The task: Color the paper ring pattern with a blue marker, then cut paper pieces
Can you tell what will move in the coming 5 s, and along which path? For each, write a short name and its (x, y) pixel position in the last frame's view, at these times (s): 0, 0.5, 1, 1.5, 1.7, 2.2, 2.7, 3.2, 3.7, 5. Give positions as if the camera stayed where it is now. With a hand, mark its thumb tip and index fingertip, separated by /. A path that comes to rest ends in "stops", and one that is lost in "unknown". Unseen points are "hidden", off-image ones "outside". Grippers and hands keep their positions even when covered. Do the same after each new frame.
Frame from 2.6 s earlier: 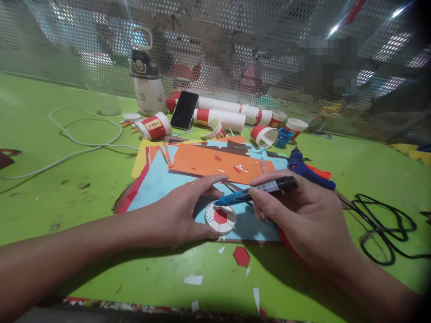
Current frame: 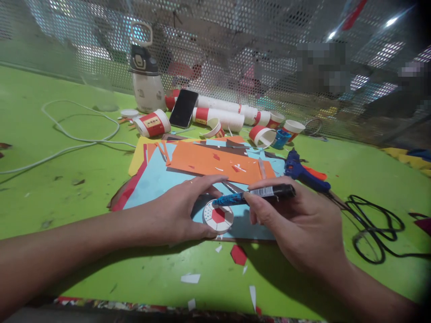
blue and black marker: (253, 196) (251, 196) (250, 198) (272, 193) (261, 195) (253, 198) (253, 206) (261, 202) (255, 203) (273, 206)
left hand: (219, 232)/(229, 185) (218, 231)/(228, 186) (218, 232)/(228, 184) (219, 233)/(226, 180) (219, 233)/(225, 179) (220, 233)/(226, 180) (219, 232)/(229, 184) (219, 233)/(229, 190) (220, 233)/(229, 195) (220, 235)/(228, 185)
right hand: (246, 196)/(250, 199) (245, 196)/(249, 200) (243, 202)/(248, 200) (263, 193)/(266, 199) (253, 196)/(258, 200) (245, 200)/(251, 201) (242, 206)/(249, 210) (249, 205)/(258, 203) (243, 203)/(252, 206) (259, 202)/(267, 206)

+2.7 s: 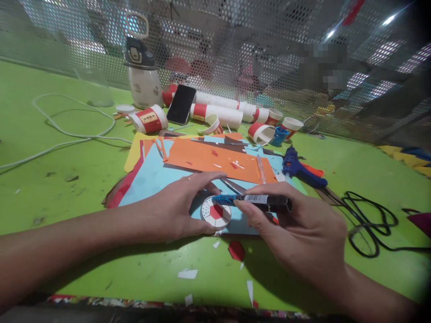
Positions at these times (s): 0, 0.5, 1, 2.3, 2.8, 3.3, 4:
blue and black marker: (251, 201) (259, 197) (253, 199) (271, 200) (252, 196) (249, 197) (259, 195)
left hand: (217, 228)/(227, 180) (217, 229)/(227, 186) (218, 229)/(227, 191) (218, 230)/(227, 181) (218, 229)/(228, 185) (217, 228)/(231, 183) (219, 229)/(227, 181)
right hand: (240, 201)/(247, 205) (247, 201)/(256, 198) (241, 199)/(250, 201) (257, 197)/(265, 201) (244, 195)/(249, 194) (240, 195)/(244, 193) (248, 191)/(254, 192)

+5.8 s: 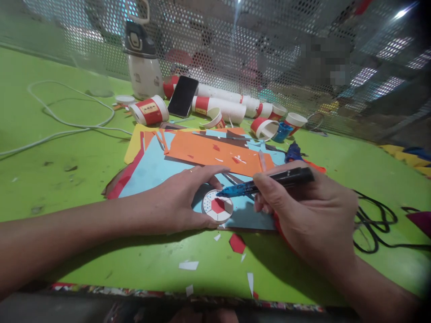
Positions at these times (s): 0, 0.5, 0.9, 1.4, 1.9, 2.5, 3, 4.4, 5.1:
blue and black marker: (264, 184) (256, 186) (254, 187) (252, 186) (267, 186) (257, 188) (256, 188) (258, 189) (255, 192)
right hand: (252, 177)/(261, 193) (243, 182)/(252, 194) (242, 182)/(251, 194) (240, 182)/(250, 194) (253, 179)/(261, 192) (244, 181)/(254, 192) (243, 182)/(252, 193) (251, 185)/(253, 188) (245, 190)/(246, 192)

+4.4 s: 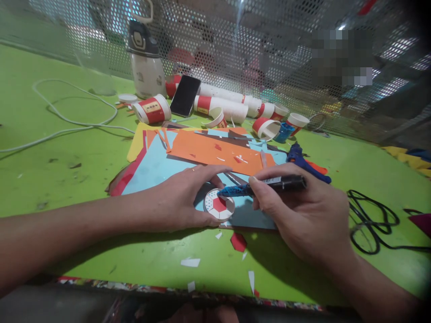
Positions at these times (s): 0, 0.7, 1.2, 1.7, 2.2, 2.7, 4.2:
blue and black marker: (261, 188) (257, 191) (290, 183) (261, 188) (258, 190) (256, 190) (259, 187)
right hand: (253, 184)/(256, 187) (247, 189)/(248, 191) (270, 175)/(277, 179) (250, 183)/(254, 187) (247, 185)/(253, 188) (246, 186)/(249, 192) (250, 181)/(256, 190)

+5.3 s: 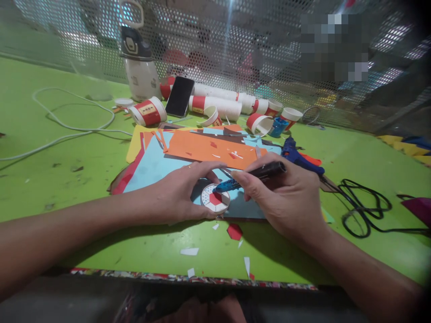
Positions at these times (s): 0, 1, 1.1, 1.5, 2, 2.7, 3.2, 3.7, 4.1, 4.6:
blue and black marker: (249, 179) (260, 175) (252, 180) (249, 178) (245, 179) (286, 166) (304, 146) (313, 137) (313, 134) (313, 127)
left hand: (220, 212)/(227, 170) (219, 213)/(226, 171) (217, 213)/(226, 173) (217, 212)/(228, 172) (217, 213)/(227, 171) (218, 213)/(224, 167) (216, 214)/(223, 169) (215, 208)/(220, 164) (217, 204)/(220, 162) (216, 205)/(223, 163)
right hand: (233, 172)/(249, 185) (252, 165)/(257, 175) (244, 170)/(250, 179) (239, 172)/(248, 179) (234, 176)/(242, 181) (288, 150)/(291, 165) (316, 127)/(304, 137) (328, 114)/(314, 131) (326, 112)/(315, 129) (340, 101)/(314, 124)

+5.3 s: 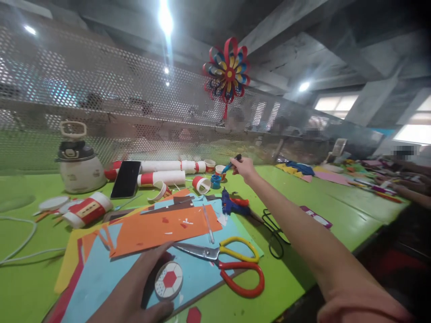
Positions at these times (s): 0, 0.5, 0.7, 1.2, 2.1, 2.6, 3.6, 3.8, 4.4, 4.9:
blue and black marker: (231, 164) (220, 169) (220, 170) (217, 180) (202, 231) (191, 244) (188, 252) (188, 253) (186, 254) (186, 257)
left hand: (162, 296)/(169, 246) (161, 293)/(168, 248) (160, 295)/(166, 248) (162, 290)/(167, 252) (174, 301)/(174, 246) stops
right hand: (229, 158)/(230, 158) (216, 166)/(219, 165) (216, 167)/(219, 166) unknown

